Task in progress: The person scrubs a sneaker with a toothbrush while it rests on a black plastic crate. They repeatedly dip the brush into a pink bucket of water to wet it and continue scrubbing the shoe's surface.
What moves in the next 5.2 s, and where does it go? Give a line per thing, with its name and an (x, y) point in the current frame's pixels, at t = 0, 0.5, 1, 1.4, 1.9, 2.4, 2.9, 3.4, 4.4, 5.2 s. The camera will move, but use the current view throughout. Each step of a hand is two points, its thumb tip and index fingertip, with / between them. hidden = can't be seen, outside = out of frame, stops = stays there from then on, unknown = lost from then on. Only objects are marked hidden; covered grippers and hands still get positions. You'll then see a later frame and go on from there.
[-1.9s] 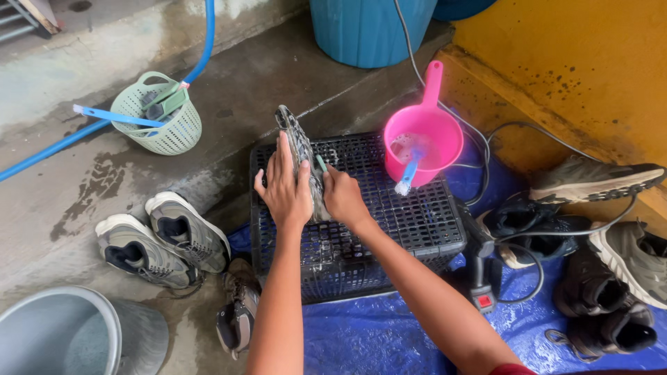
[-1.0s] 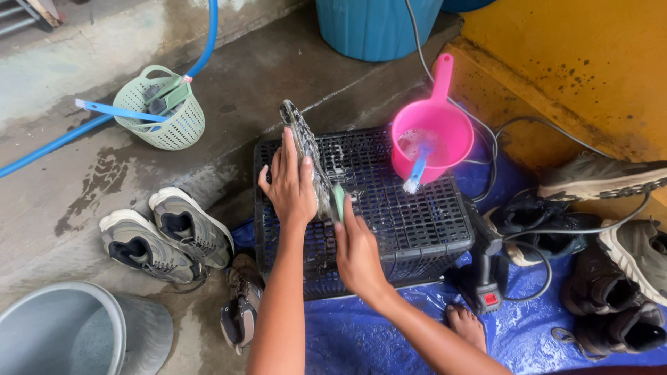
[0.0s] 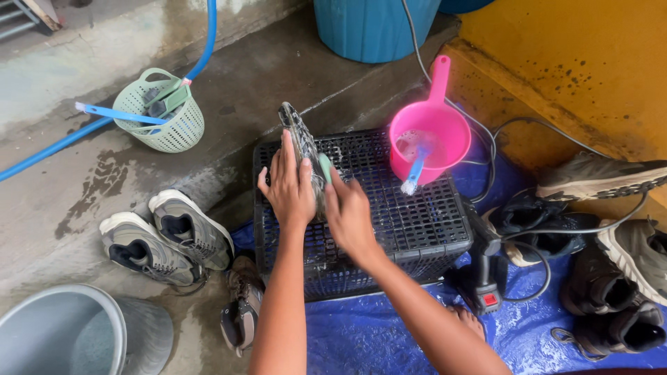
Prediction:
small green scrub brush: (325, 169) (319, 158) (323, 162) (332, 185) (339, 205) (335, 194) (336, 180) (317, 141) (335, 178) (338, 184)
right hand: (333, 185)/(333, 166) (329, 171)/(329, 156) (331, 175)/(331, 159) (341, 200)/(340, 183) (343, 227)/(343, 205) (343, 210)/(342, 194) (339, 194)/(339, 180) (321, 150)/(316, 143) (338, 192)/(339, 177) (340, 199)/(339, 188)

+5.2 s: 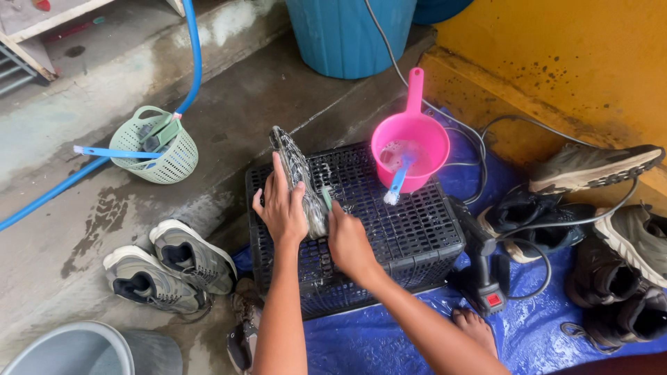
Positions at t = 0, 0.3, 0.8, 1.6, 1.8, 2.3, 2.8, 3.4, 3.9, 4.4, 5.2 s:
small green scrub brush: (327, 199) (322, 189) (326, 206) (319, 184) (327, 208) (329, 221) (329, 216) (325, 197) (326, 199) (329, 212) (322, 187)
right hand: (330, 214)/(329, 203) (327, 204)/(328, 191) (329, 222)/(327, 209) (325, 194)/(322, 187) (335, 221)/(334, 209) (335, 235)/(337, 222) (337, 233)/(334, 218) (329, 212)/(328, 202) (327, 213)/(326, 204) (334, 227)/(334, 213) (330, 201)/(334, 202)

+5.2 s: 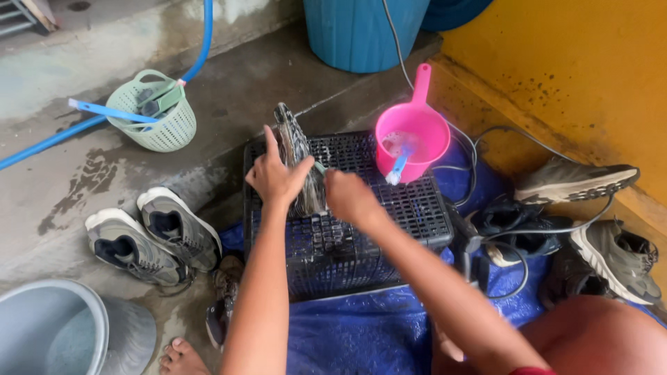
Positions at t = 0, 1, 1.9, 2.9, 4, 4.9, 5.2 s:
soapy sneaker with patterned sole: (298, 154) (296, 176) (279, 167) (281, 165) (283, 167) (297, 219) (296, 219)
small green scrub brush: (320, 168) hidden (419, 158) stops
long blue brush with white bristles: (399, 166) (399, 166) (445, 73) (431, 150) (446, 114) (397, 179) (396, 181)
left hand: (308, 160)/(265, 127) (290, 150)/(279, 127) (264, 153)/(259, 129) (272, 150)/(264, 127) (269, 151)/(255, 118) (315, 195)/(309, 152) (313, 194)/(309, 155)
right hand: (325, 185)/(329, 187) (406, 165)/(389, 161) (462, 49)/(434, 53) (419, 147)/(423, 146) (422, 123)/(424, 125) (333, 180)/(328, 171) (333, 187)/(333, 183)

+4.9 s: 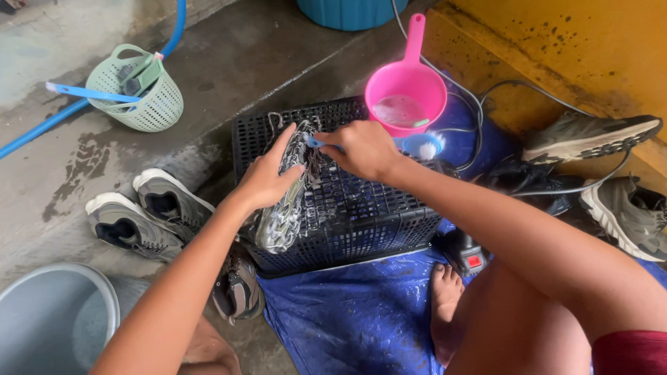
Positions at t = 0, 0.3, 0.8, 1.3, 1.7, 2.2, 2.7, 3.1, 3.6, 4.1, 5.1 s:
long blue brush with white bristles: (391, 145) (390, 147) (387, 138) (391, 125) (386, 116) (416, 128) (403, 147) (403, 149) (403, 151) stops
left hand: (305, 167)/(296, 121) (303, 165)/(297, 125) (303, 165)/(296, 126) (305, 169)/(292, 127) (305, 170)/(295, 132) (301, 165)/(309, 128) (305, 163)/(308, 135) (304, 161)/(307, 133) (304, 163)/(306, 136) (301, 162)/(303, 134) (297, 176)/(295, 124)
right hand: (323, 149)/(319, 140) (325, 157)/(325, 153) (322, 150)/(326, 148) (326, 142)/(331, 142) (326, 141)/(328, 136) (344, 144)/(337, 141) (341, 155)/(323, 144) (341, 157)/(326, 148) (340, 158)/(329, 151) (332, 154)/(333, 154) (333, 157)/(328, 148)

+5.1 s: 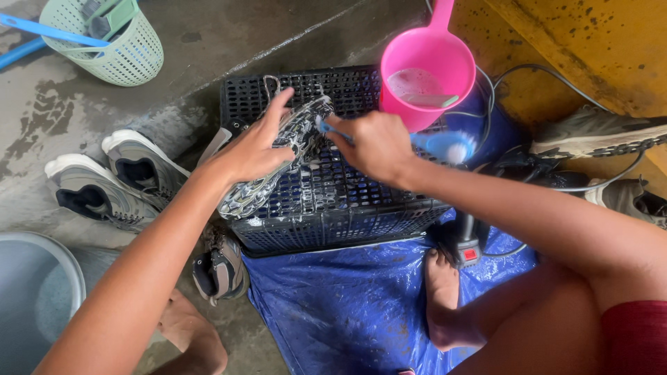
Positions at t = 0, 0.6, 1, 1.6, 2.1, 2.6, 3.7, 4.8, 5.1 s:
long blue brush with white bristles: (413, 140) (410, 142) (400, 153) (404, 138) (397, 145) (402, 139) (405, 132) (400, 133) (396, 141)
left hand: (293, 154)/(295, 93) (292, 142)/(293, 105) (293, 143)/(293, 109) (293, 141)/(291, 106) (293, 140)/(290, 106) (298, 141)/(294, 109) (294, 137)/(293, 102) (295, 137)/(297, 90) (295, 141)/(298, 89)
right hand: (336, 135)/(330, 124) (334, 133)/(329, 124) (326, 157)/(321, 149) (324, 131)/(321, 121) (319, 145)/(314, 134) (321, 141)/(318, 133) (326, 128)/(324, 116) (325, 125)/(323, 113) (319, 131)/(319, 121)

